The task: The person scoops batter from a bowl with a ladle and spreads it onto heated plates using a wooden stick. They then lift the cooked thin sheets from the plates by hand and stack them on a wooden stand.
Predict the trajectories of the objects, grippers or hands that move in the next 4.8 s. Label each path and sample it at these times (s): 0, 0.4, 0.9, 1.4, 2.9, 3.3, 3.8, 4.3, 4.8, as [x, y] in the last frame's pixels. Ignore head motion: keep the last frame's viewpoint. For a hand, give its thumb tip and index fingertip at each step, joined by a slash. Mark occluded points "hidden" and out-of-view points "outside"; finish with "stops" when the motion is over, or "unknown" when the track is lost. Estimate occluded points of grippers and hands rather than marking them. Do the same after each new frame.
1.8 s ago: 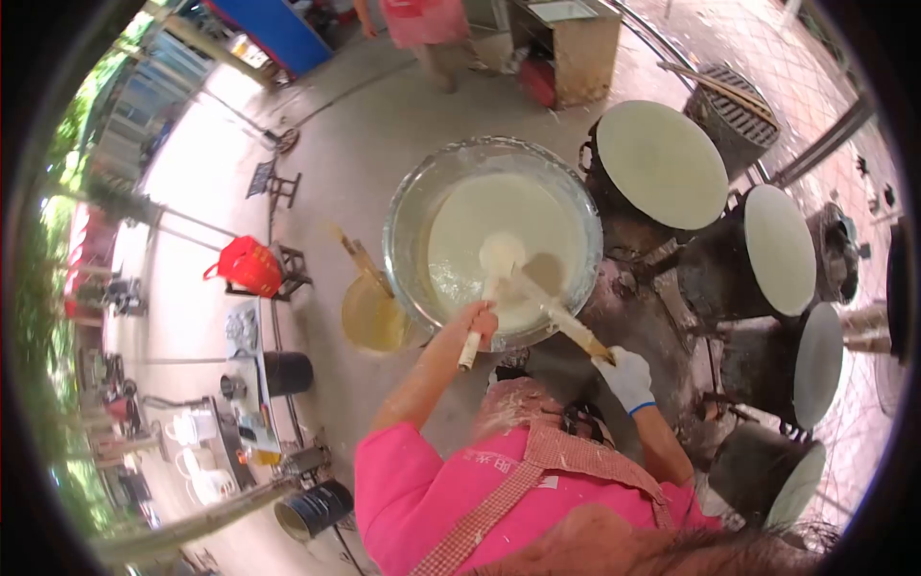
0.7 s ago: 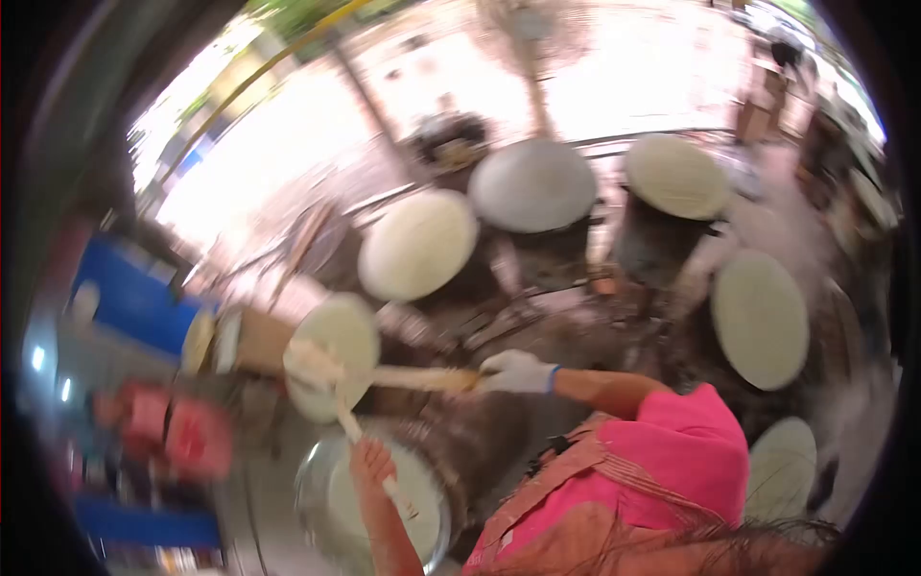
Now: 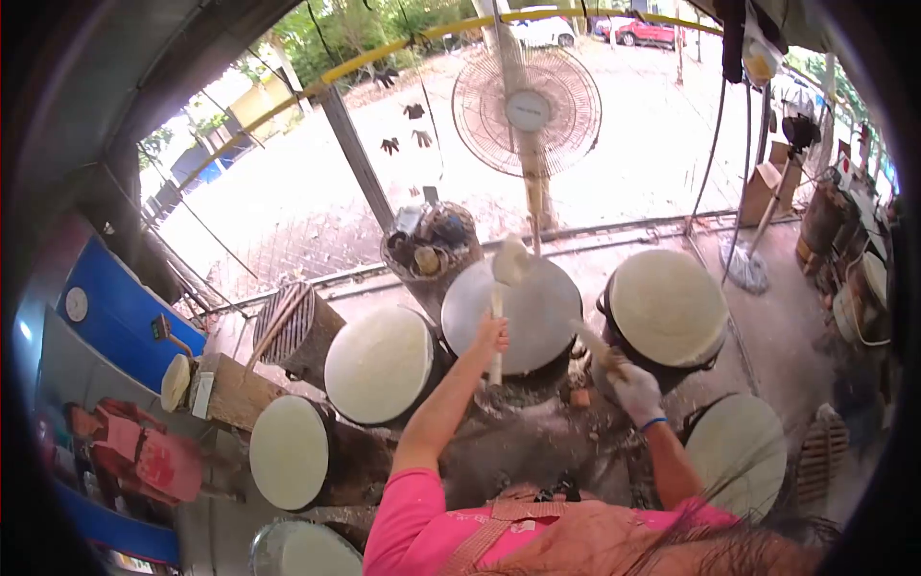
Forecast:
ladle with wooden handle: [499, 295] [487, 288] [443, 365] [439, 376] [438, 389] [426, 423] [415, 451] [396, 471] [375, 479]
flat wooden spreading stick: [576, 325] [561, 277] [555, 294] [507, 305] [493, 301] [488, 301] [502, 324] [515, 375] [482, 384]
left hand: [508, 321]/[504, 326] [487, 315]/[479, 289] [443, 392]/[436, 366] [438, 417]/[431, 391] [447, 428]/[432, 405] [447, 454]/[423, 437] [440, 477]/[413, 463] [407, 498]/[400, 488] [380, 516]/[386, 506]
right hand: [611, 374]/[613, 366] [573, 337]/[575, 331] [560, 323]/[566, 319] [539, 338]/[540, 337] [547, 305]/[544, 305] [545, 294]/[540, 296] [561, 303]/[560, 305] [540, 424]/[545, 419] [511, 418]/[517, 413]

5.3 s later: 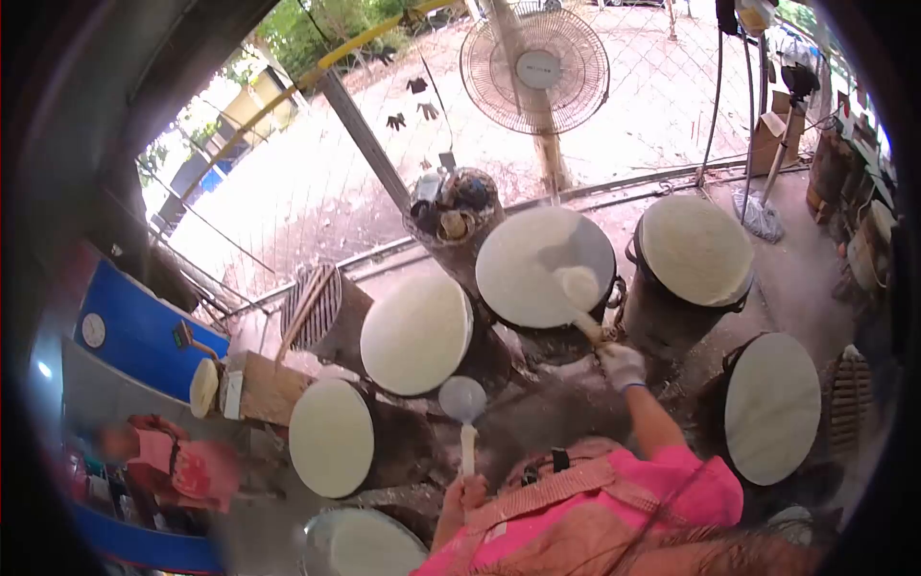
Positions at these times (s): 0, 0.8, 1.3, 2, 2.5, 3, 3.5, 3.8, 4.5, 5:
ladle with wooden handle: [468, 438] [503, 422] [491, 419] [479, 402] [509, 304] [515, 361] [523, 396] [525, 407] [546, 391] [515, 415]
flat wooden spreading stick: [580, 315] [609, 269] [580, 287] [584, 267] [610, 288] [557, 317] [600, 347] [601, 293] [646, 258] [621, 99]
thin round cooked sheet: [695, 251] [695, 251] [695, 251] [695, 251] [695, 251] [695, 251] [695, 251] [695, 251] [695, 245] [717, 145]
left hand: [468, 474]/[462, 490] [506, 449]/[498, 458] [489, 445]/[484, 456] [474, 415]/[470, 423] [523, 318]/[515, 323] [513, 380]/[510, 388] [521, 413]/[513, 428] [521, 423]/[510, 440] [541, 411]/[532, 428] [515, 430]/[512, 447]
right hand: [600, 353]/[605, 349] [625, 301]/[626, 304] [602, 295]/[601, 293] [611, 286]/[612, 281] [630, 325]/[635, 326] [607, 368]/[613, 359] [640, 376]/[646, 361] [652, 333]/[663, 328] [708, 269]/[711, 267] [696, 107]/[694, 102]

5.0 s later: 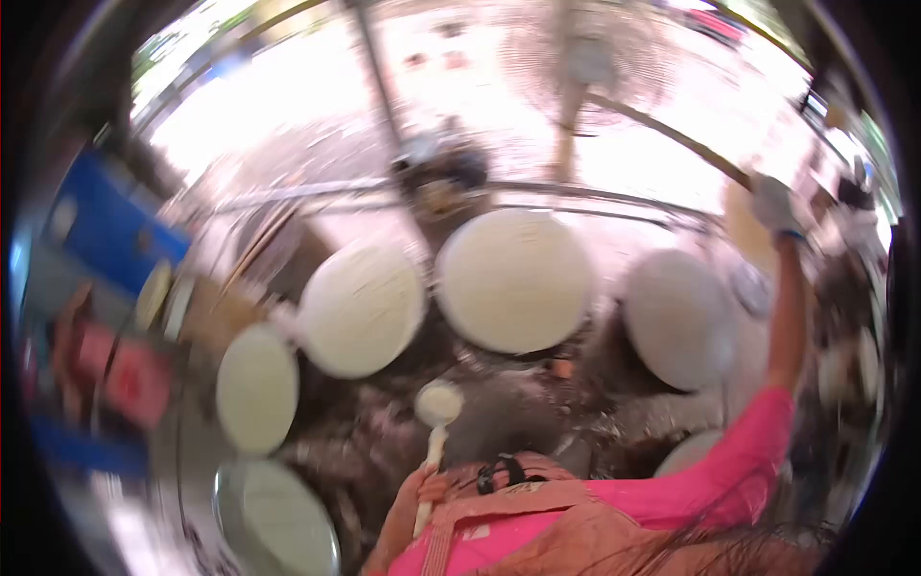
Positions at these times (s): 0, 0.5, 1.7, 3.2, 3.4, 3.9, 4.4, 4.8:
ladle with wooden handle: [435, 445] [331, 509] [274, 506] [176, 566] [206, 557] [429, 472] [698, 312] [690, 296]
flat wooden spreading stick: [673, 138] hidden [229, 280] [197, 513] [260, 514] [508, 480] [723, 379] [709, 358]
thin round cooked sheet: [751, 230] [490, 205] [259, 249] [263, 244] [263, 244] [263, 244] [263, 244] hidden
left hand: [430, 460]/[423, 477] [341, 520]/[342, 524] [287, 515]/[287, 513] outside [220, 569]/outside [425, 472]/[416, 482] [686, 333]/[687, 318] [677, 306]/[690, 283]
right hand: [753, 188]/[753, 182] [394, 150]/[401, 149] [265, 288]/[272, 288] [255, 520]/[256, 512] [312, 522]/[315, 514] [559, 528]/[568, 523] [710, 439]/[713, 434] [705, 397]/[707, 394]

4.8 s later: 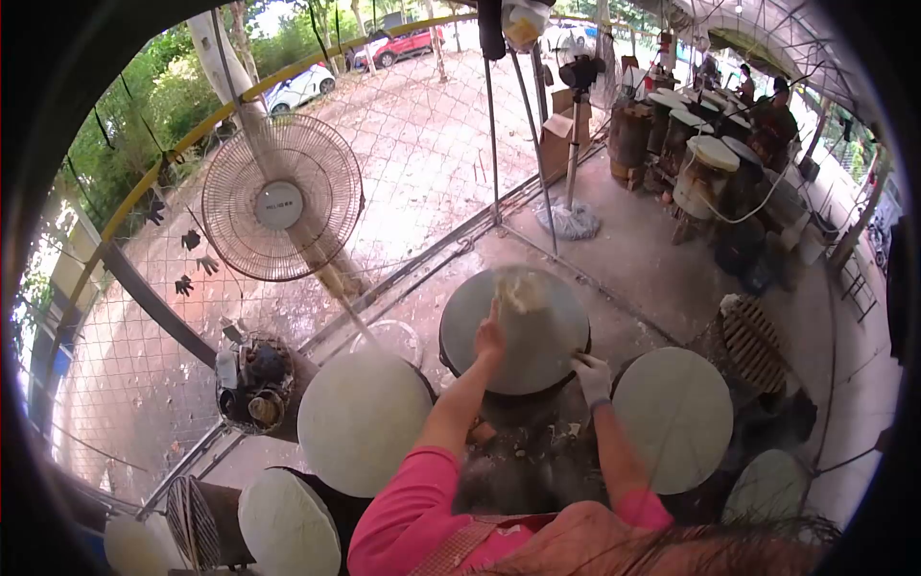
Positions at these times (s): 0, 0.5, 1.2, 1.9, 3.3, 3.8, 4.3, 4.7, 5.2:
ladle with wooden handle: [499, 310] [441, 369] [434, 385] [428, 447] [436, 470] [417, 500] [405, 517] [410, 507] [427, 497]
flat wooden spreading stick: [558, 336] [571, 321] [550, 321] [529, 320] [501, 311] [604, 387] [548, 392] [553, 368] [521, 398]
left hand: [496, 327]/[490, 301] [438, 408]/[434, 378] [438, 422]/[430, 395] [436, 482]/[432, 488] [449, 509]/[448, 520] [412, 523]/[415, 529] [398, 550]/[399, 548] [406, 543]/[398, 553] [419, 523]/[412, 538]
right hand: [585, 365]/[586, 359] [567, 346]/[572, 341] [569, 339]/[566, 338] [573, 329]/[570, 332] [561, 320]/[556, 321] [646, 435]/[643, 429] [555, 448]/[560, 444] [558, 418]/[564, 414] [553, 426]/[558, 424]

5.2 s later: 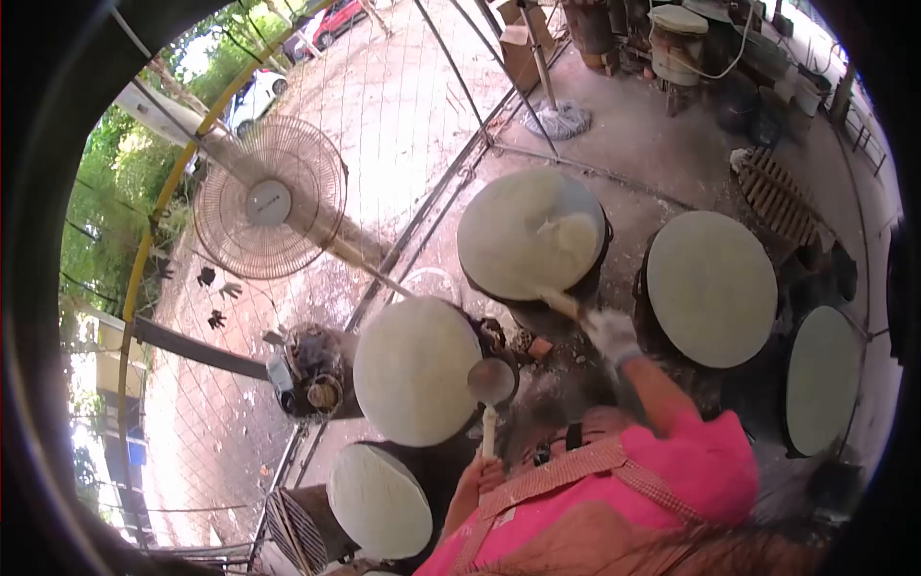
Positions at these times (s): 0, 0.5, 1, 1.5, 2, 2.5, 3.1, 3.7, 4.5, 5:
ladle with wooden handle: [489, 423] [489, 411] [482, 416] [472, 408] [478, 306] [491, 327] [480, 463] [499, 532] outside outside
flat wooden spreading stick: [554, 298] [599, 248] [558, 241] [597, 200] [579, 249] [550, 280] [511, 289] [553, 365] [477, 556] outside
left hand: [488, 452]/[484, 470] [492, 446]/[484, 456] [481, 446]/[475, 461] [475, 431]/[469, 445] [484, 317]/[478, 329] [507, 330]/[509, 337] [497, 466]/[506, 484] [515, 547]/[522, 559] outside outside
right hand: [593, 318]/[599, 316] [617, 293]/[622, 292] [589, 256]/[590, 256] [610, 241]/[612, 239] [621, 270]/[626, 267] [611, 334]/[617, 330] [576, 318]/[580, 305] [622, 395]/[618, 395] [518, 507]/[510, 502] outside

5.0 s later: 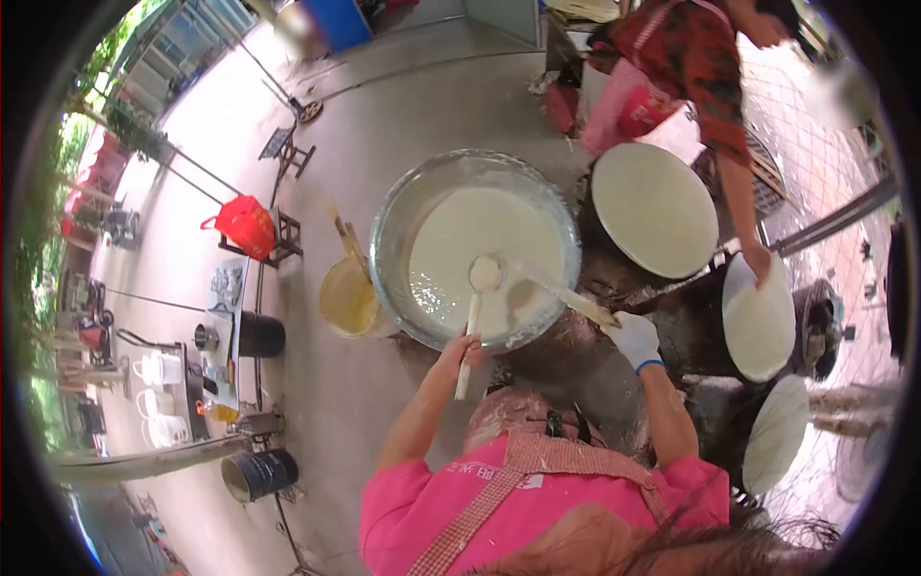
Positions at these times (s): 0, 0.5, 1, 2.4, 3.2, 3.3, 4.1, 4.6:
ladle with wooden handle: [473, 317] [464, 320] [265, 143] [771, 307] [709, 292] [707, 295] [701, 300] [695, 310]
flat wooden spreading stick: [564, 295] [525, 325] [542, 77] [785, 369] [795, 358] [781, 334] [770, 325] [783, 329]
left hand: [476, 339]/[473, 336] [469, 317]/[460, 328] [311, 205]/[315, 214] [766, 319]/[766, 309] [692, 309]/[704, 287] [689, 316]/[698, 292] [681, 324]/[695, 296] [687, 344]/[686, 310]
right hand: [603, 331]/[616, 328] [569, 358]/[586, 354] [649, 210]/[660, 192] [768, 411]/[767, 411] [775, 377]/[772, 373] [766, 370]/[762, 367] [772, 375]/[769, 369] [789, 367]/[783, 370]

